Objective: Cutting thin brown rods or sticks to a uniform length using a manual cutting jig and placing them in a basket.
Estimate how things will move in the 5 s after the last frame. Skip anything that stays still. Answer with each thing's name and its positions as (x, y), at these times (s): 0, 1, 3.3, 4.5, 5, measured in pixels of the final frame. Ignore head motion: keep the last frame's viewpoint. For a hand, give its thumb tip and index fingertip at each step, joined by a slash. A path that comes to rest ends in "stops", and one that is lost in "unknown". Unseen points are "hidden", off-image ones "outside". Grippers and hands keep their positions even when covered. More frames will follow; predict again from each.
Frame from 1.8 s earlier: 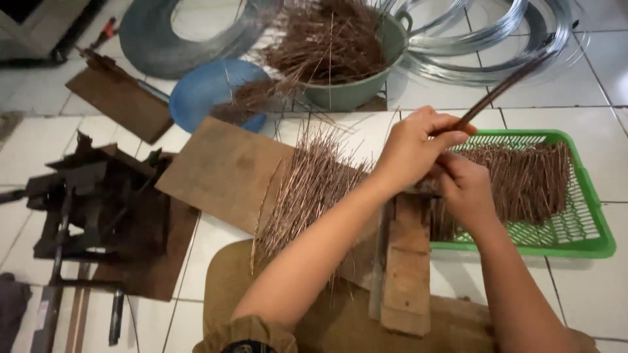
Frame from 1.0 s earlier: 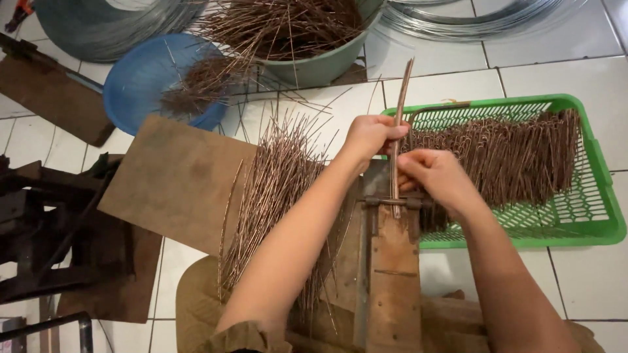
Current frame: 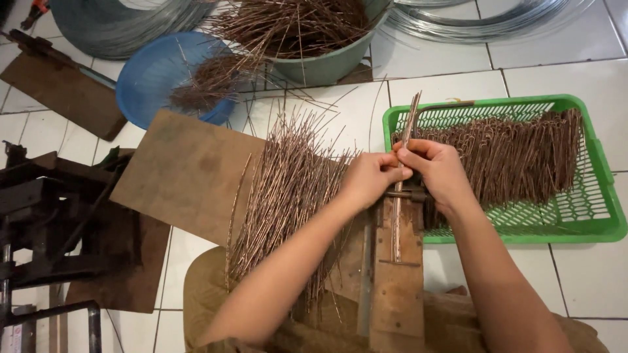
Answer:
bundle of thin copper-brown rods: (399, 176) (402, 177) (407, 252) (399, 254) (417, 242)
curved metal jig lever: (419, 111) (419, 111) (496, 236) (426, 114) (426, 114)
left hand: (413, 175)/(407, 171) (403, 233)/(354, 194) (415, 226)/(359, 193) (407, 235)/(365, 186) (416, 247)/(402, 197)
right hand: (397, 150)/(398, 142) (418, 127)/(412, 133) (585, 338)/(574, 329) (465, 185)/(470, 170) (420, 273)/(425, 268)

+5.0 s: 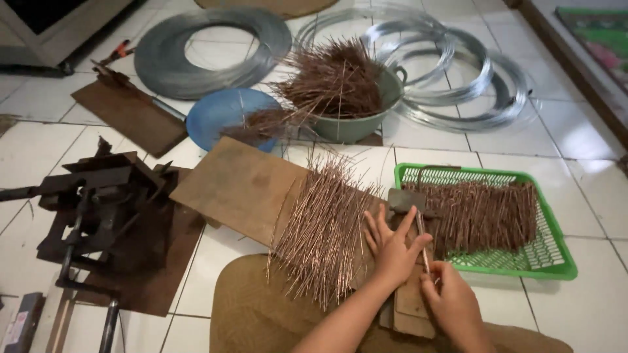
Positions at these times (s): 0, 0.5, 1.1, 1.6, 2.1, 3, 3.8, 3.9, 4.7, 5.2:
bundle of thin copper-brown rods: (424, 245) (426, 225) (475, 199) (462, 241) (461, 229) hidden hidden hidden hidden hidden
bundle of thin copper-brown rods: hidden hidden hidden hidden hidden (334, 219) (340, 224) (357, 224) (387, 188) (386, 192)
left hand: (430, 233)/(415, 208) (432, 236)/(404, 202) (430, 234)/(397, 203) (378, 234)/(371, 215) (354, 248)/(341, 236) (346, 233)/(340, 231) (345, 220)/(347, 213) (359, 214)/(356, 204) (402, 196)/(396, 180) (402, 196)/(399, 182)
right hand: (424, 277)/(427, 276) (434, 252)/(429, 257) (463, 215)/(466, 217) (452, 251)/(454, 257) (449, 245)/(454, 249) (455, 232)/(456, 230) (451, 238)/(452, 236) (452, 237)/(453, 235) (426, 231)/(409, 223) (412, 245)/(406, 233)

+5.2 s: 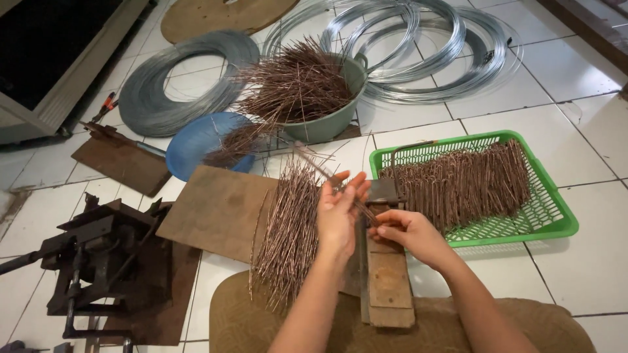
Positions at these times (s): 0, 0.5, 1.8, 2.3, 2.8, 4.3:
bundle of thin copper-brown rods: (339, 186) (352, 183) (392, 184) (392, 184) (391, 186) (384, 122)
left hand: (351, 188)/(347, 174) (364, 190)/(367, 177) (392, 196)/(392, 181) (392, 193)/(392, 178) (391, 192)/(394, 186) (391, 122)/(387, 115)
right hand: (376, 233)/(372, 222) (383, 231)/(376, 227) (390, 221)/(384, 217) (397, 222)/(382, 206) (394, 225)/(381, 212) (378, 165)/(375, 160)

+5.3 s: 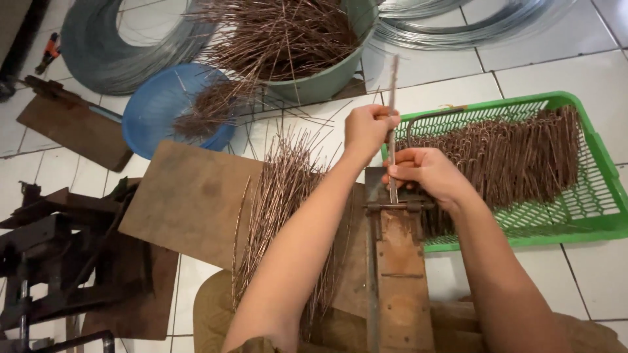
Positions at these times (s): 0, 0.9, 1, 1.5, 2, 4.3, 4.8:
bundle of thin copper-brown rods: (391, 132) (398, 185) (398, 185) (394, 187) (393, 190) (410, 277) (410, 269)
left hand: (398, 121)/(393, 114) (405, 172)/(402, 169) (406, 173)/(403, 169) (396, 178)/(393, 170) (401, 181)/(392, 175) (411, 236)/(359, 206) (416, 240)/(360, 204)
right hand: (387, 171)/(385, 162) (390, 151)/(388, 145) (390, 151)/(387, 145) (382, 154)/(379, 154) (382, 158)/(378, 156) unknown

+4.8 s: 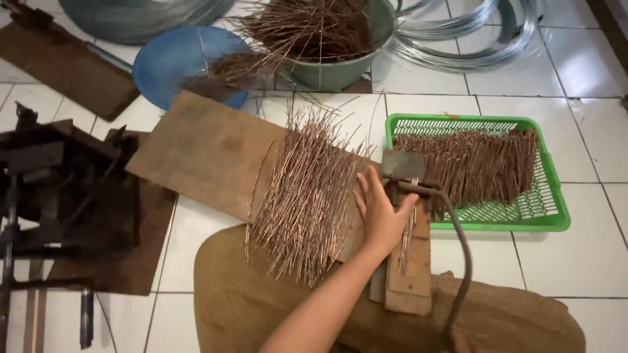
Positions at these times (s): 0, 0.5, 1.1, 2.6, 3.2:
bundle of thin copper-brown rods: (408, 226) (411, 224) (408, 225) (406, 175) (451, 195)
left hand: (417, 201)/(369, 172) (416, 198)/(368, 167) (414, 196)/(383, 162) (431, 203)/(379, 165) (414, 201)/(384, 168)

